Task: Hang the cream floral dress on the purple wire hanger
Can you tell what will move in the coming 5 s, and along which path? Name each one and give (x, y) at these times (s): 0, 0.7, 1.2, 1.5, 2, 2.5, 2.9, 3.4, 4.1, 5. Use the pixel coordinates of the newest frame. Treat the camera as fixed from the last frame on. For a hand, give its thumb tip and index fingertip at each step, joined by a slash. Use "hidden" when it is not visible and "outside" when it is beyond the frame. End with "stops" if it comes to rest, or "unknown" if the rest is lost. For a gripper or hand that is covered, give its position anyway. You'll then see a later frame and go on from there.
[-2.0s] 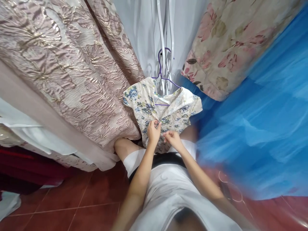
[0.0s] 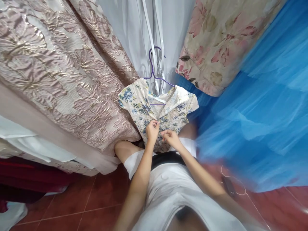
cream floral dress: (158, 116) (158, 116) (157, 115) (157, 115) (157, 115) (157, 114) (157, 114) (156, 115) (156, 116) (165, 122)
left hand: (158, 122)/(157, 123) (161, 137)/(162, 138) (159, 140)/(161, 139) (159, 140)/(160, 140) (158, 141)/(159, 143) (159, 136)/(160, 136) (162, 135)/(162, 137) (171, 141)/(170, 145) (157, 90)/(157, 92) (134, 116)/(137, 123)
right hand: (163, 135)/(161, 135) (161, 136)/(163, 137) (159, 138)/(160, 139) (159, 139)/(159, 140) (159, 140)/(159, 142) (161, 134)/(161, 137) (163, 134)/(162, 135) (159, 96)/(160, 101) (158, 93)/(161, 100) (164, 131)/(166, 133)

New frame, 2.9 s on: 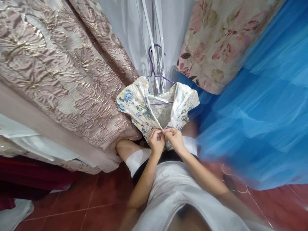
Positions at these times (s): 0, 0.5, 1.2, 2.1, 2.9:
cream floral dress: (158, 113) (157, 113) (157, 115) (166, 120) (186, 131)
left hand: (163, 133)/(163, 135) (172, 140)/(171, 143) (158, 88)/(158, 90) (136, 115)/(139, 121) (164, 132)/(159, 136)
right hand: (164, 132)/(163, 134) (160, 95)/(161, 99) (159, 91)/(162, 98) (165, 130)/(167, 131) (198, 110)/(202, 112)

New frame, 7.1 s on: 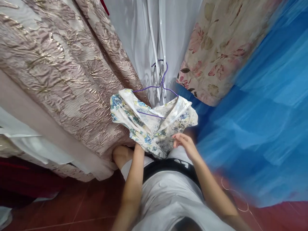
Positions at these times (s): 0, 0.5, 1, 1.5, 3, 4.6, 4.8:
cream floral dress: (154, 125) (159, 124) (162, 120) (162, 122) (163, 120) (185, 153) (187, 147)
right hand: (174, 136)/(171, 139) (163, 134)/(165, 137) (164, 138)/(166, 143) (163, 108)/(165, 116) (162, 119)/(164, 122) (193, 150)/(200, 156) (205, 136)/(213, 141)

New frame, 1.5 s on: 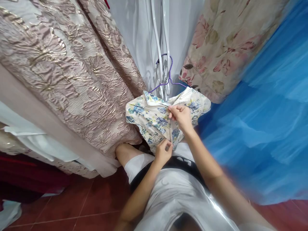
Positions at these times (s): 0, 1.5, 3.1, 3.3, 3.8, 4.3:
cream floral dress: (166, 120) (167, 118) (189, 151) (191, 145) (169, 126) (164, 118)
left hand: (171, 145)/(170, 148) (146, 80)/(148, 83) unknown
right hand: (168, 105)/(168, 113) (165, 117)/(168, 120) (198, 148)/(205, 154) (210, 134)/(218, 139) (191, 92)/(192, 95) (188, 95)/(185, 94)

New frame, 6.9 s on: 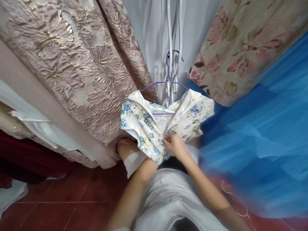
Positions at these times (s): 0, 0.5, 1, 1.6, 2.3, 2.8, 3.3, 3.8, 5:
cream floral dress: (164, 125) (165, 122) (164, 121) (169, 120) (168, 116) (169, 116) (169, 117) (169, 121) (170, 126)
right hand: (164, 140)/(165, 141) (161, 132)/(164, 134) (161, 136)/(164, 139) (159, 140)/(162, 143) (163, 141)/(166, 145) (170, 139)/(173, 144) (169, 96)/(171, 103) (169, 100)/(173, 107) (168, 141)/(169, 143)

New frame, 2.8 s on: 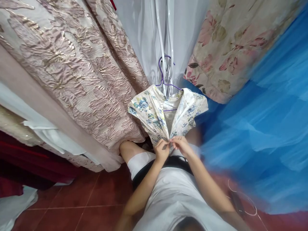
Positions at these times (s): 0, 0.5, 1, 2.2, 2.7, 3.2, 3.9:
cream floral dress: (167, 117) (167, 117) (167, 121) (169, 126) (179, 142) (179, 123) (166, 117)
left hand: (169, 143)/(169, 147) (171, 147)/(171, 150) (165, 98)/(165, 100) (146, 118)/(147, 118) (178, 142)/(180, 138) (150, 125)/(146, 128) (128, 93)/(132, 92)
right hand: (169, 139)/(173, 143) (165, 98)/(167, 104) (165, 101)/(169, 107) (168, 140)/(169, 143) (179, 134)/(183, 138) (205, 91)/(205, 93) (182, 93)/(181, 93)

